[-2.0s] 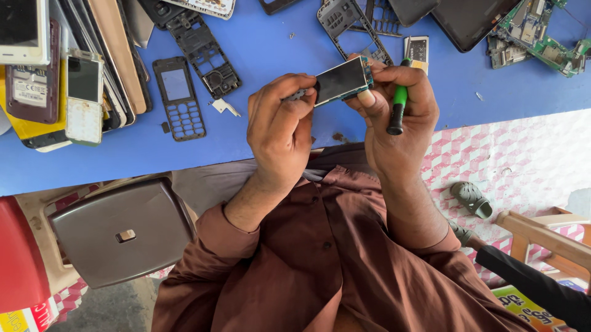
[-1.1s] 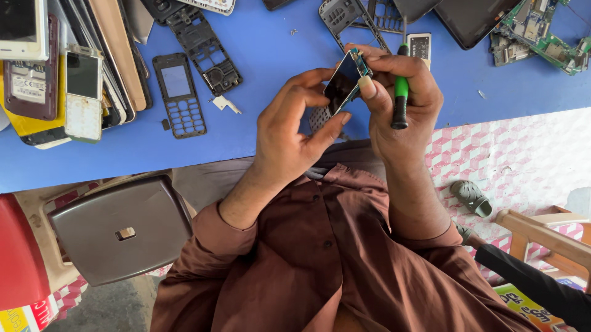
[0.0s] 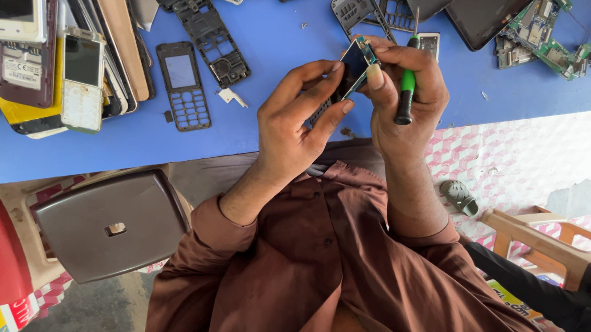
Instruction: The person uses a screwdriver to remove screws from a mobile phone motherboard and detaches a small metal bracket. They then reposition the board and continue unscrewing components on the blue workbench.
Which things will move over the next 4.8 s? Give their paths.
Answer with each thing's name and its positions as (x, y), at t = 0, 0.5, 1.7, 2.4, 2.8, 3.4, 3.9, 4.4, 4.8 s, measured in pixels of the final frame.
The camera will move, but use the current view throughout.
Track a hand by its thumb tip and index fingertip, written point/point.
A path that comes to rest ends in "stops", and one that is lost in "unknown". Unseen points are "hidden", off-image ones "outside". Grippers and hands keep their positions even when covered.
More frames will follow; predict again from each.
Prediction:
phone motherboard with screen: (342, 81) (342, 80) (320, 77) (304, 72) (303, 71) (305, 70) (308, 71) (314, 79) (314, 82)
green and black screwdriver: (409, 74) (411, 73) (414, 80) (367, 129) (357, 130) (341, 131) (334, 131) (335, 141) (361, 141)
left hand: (352, 105)/(340, 68) (354, 106)/(338, 63) (344, 95)/(307, 52) (328, 85)/(283, 50) (326, 84)/(281, 49) (327, 82)/(282, 51) (329, 85)/(286, 55) (333, 92)/(297, 58) (332, 97)/(293, 62)
right hand: (374, 72)/(381, 63) (376, 73)/(382, 61) (415, 82)/(395, 46) (365, 118)/(353, 93) (349, 114)/(344, 90) (333, 115)/(331, 94) (326, 121)/(328, 95) (322, 122)/(331, 97) (350, 120)/(350, 96)

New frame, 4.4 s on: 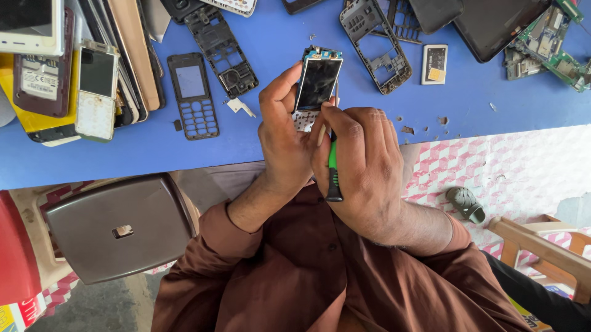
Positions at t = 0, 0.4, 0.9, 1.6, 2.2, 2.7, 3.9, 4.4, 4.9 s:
phone motherboard with screen: (316, 89) (316, 92) (310, 95) (312, 93) (317, 97) (317, 97) (326, 99) (326, 96) (331, 99)
green and black screwdriver: (334, 149) (359, 150) (352, 155) (398, 135) (402, 142) (400, 133) (425, 74) (424, 72) (418, 69)
small black bracket with metal strip: hidden hidden hidden hidden hidden hidden (356, 85) (368, 91) (373, 92)
left hand: (334, 102)/(299, 70) (333, 107)/(296, 73) (330, 106)/(287, 74) (334, 112)/(293, 70) (337, 118)/(301, 71) (336, 116)/(300, 69) (338, 126)/(326, 69) (341, 119)/(324, 64) (346, 120)/(329, 67)
right hand: (323, 131)/(331, 107) (349, 130)/(348, 107) (339, 136)/(348, 111) (404, 122)/(375, 111) (421, 139)/(383, 118) (424, 126)/(380, 116) (357, 119)/(392, 71) (372, 106)/(398, 78) (385, 93)/(401, 78)

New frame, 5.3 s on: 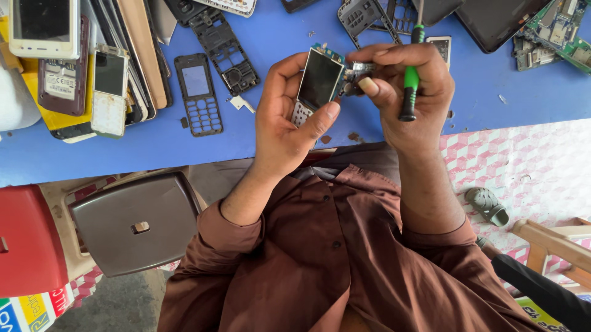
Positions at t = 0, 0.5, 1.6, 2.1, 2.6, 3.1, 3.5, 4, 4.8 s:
phone motherboard with screen: (317, 88) (322, 97) (315, 59) (317, 61) (342, 102) (347, 92) (338, 80) (326, 83) (321, 74)
green and black screwdriver: (415, 60) (410, 55) (400, 151) (421, 111) (451, 80) (427, 84) (404, 86) (383, 93) (369, 91)
small black bracket with metal strip: (356, 77) (364, 83) (311, 117) (311, 121) (328, 144) (310, 101) (298, 78) (300, 81) (296, 77)
left hand: (336, 106)/(311, 62) (331, 109)/(315, 70) (328, 86)/(301, 51) (328, 89)/(301, 57) (337, 125)/(328, 69) (335, 115)/(322, 59) (329, 99)/(288, 40) (307, 93)/(284, 63) (318, 92)/(293, 72)
right hand: (365, 80)/(387, 59) (371, 84)/(390, 67) (317, 144)/(328, 148) (398, 175)/(383, 132) (431, 119)/(436, 67) (371, 92)/(392, 82) (356, 90)/(377, 81) (341, 95)/(354, 82) (389, 94)/(361, 67)

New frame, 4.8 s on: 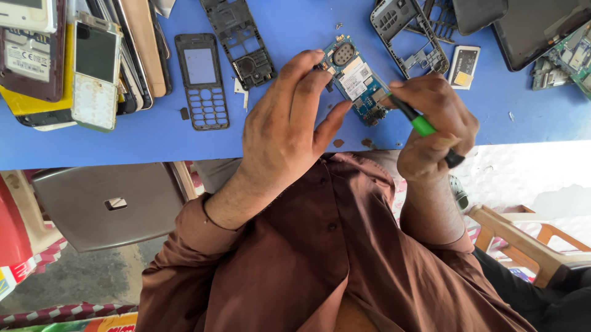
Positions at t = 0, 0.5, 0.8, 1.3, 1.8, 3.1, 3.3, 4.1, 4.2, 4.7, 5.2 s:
green and black screwdriver: (417, 120) (392, 115) (397, 109) (383, 108) (376, 101) (375, 115) (377, 114) (381, 112) (385, 110) (400, 116) (383, 120)
left hand: (347, 100)/(324, 75) (340, 94)/(328, 66) (337, 97)/(326, 71) (338, 99)/(325, 68) (334, 100)/(322, 70) (334, 99)/(322, 69) (333, 96)/(322, 68) (329, 98)/(320, 67) (329, 98)/(318, 66) (325, 96)/(316, 65) (325, 97)/(313, 67)
right hand: (448, 136)/(408, 83) (369, 101)/(388, 90) (365, 98)/(381, 85) (355, 94)/(366, 83) (346, 90)/(356, 78) (349, 107)/(361, 91) (351, 105)/(362, 90) (358, 104)/(365, 88) (363, 103)/(369, 87) (374, 100)/(385, 94) (361, 107)/(370, 96)

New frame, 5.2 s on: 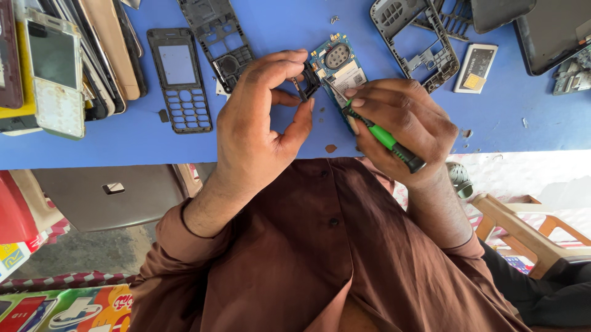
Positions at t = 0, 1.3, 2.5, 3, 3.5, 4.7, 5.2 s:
phone motherboard with screen: (347, 80) (347, 80) (347, 80) (347, 80) (347, 80) (347, 80) (334, 81)
green and black screwdriver: (375, 129) (340, 125) (351, 121) (357, 122) (385, 106) (403, 98) (376, 140)
small black bracket with metal strip: (307, 82) (306, 81) (305, 78) (306, 78) (307, 86) (304, 103) hidden
left hand: (310, 98)/(293, 68) (314, 93)/(300, 54) (311, 96)/(296, 56) (312, 96)/(296, 61) (325, 107)/(299, 65) (319, 133)/(299, 93) (334, 130)/(312, 81)
right hand: (350, 111)/(360, 102) (327, 119)/(320, 107) (337, 120)/(330, 105) (348, 117)/(338, 104) (370, 96)/(361, 85) (383, 88)/(386, 79) (348, 133)/(350, 125)

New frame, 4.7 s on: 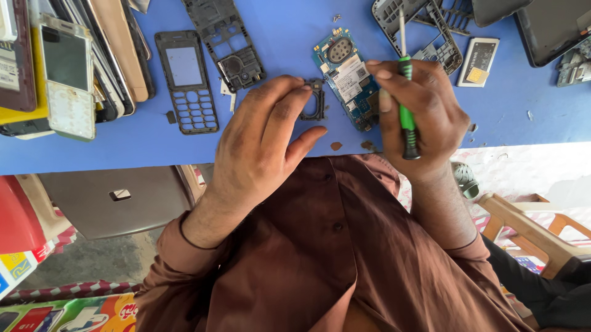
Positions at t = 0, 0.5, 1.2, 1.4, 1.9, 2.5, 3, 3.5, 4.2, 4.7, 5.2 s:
green and black screwdriver: (406, 92) (381, 134) (390, 100) (384, 96) (376, 98) (365, 113) (349, 124) (339, 126) (338, 128) stops
left hand: (324, 131)/(305, 90) (339, 127)/(317, 79) (337, 130)/(311, 82) (336, 126)/(314, 75) (337, 127)/(317, 83) (339, 128)/(321, 86) (335, 130)/(321, 85) (331, 110)/(317, 85) (326, 113)/(319, 90) (332, 131)/(319, 90) (322, 114)/(320, 93)
right hand: (386, 84)/(389, 75) (353, 128)/(355, 120) (392, 84)/(380, 72) (383, 74)/(375, 72) (371, 75)/(369, 76) (355, 95)/(355, 85) (333, 100)/(338, 89) (328, 107)/(329, 83) (325, 107)/(327, 83) (326, 115)/(321, 88) (330, 114)/(327, 82)

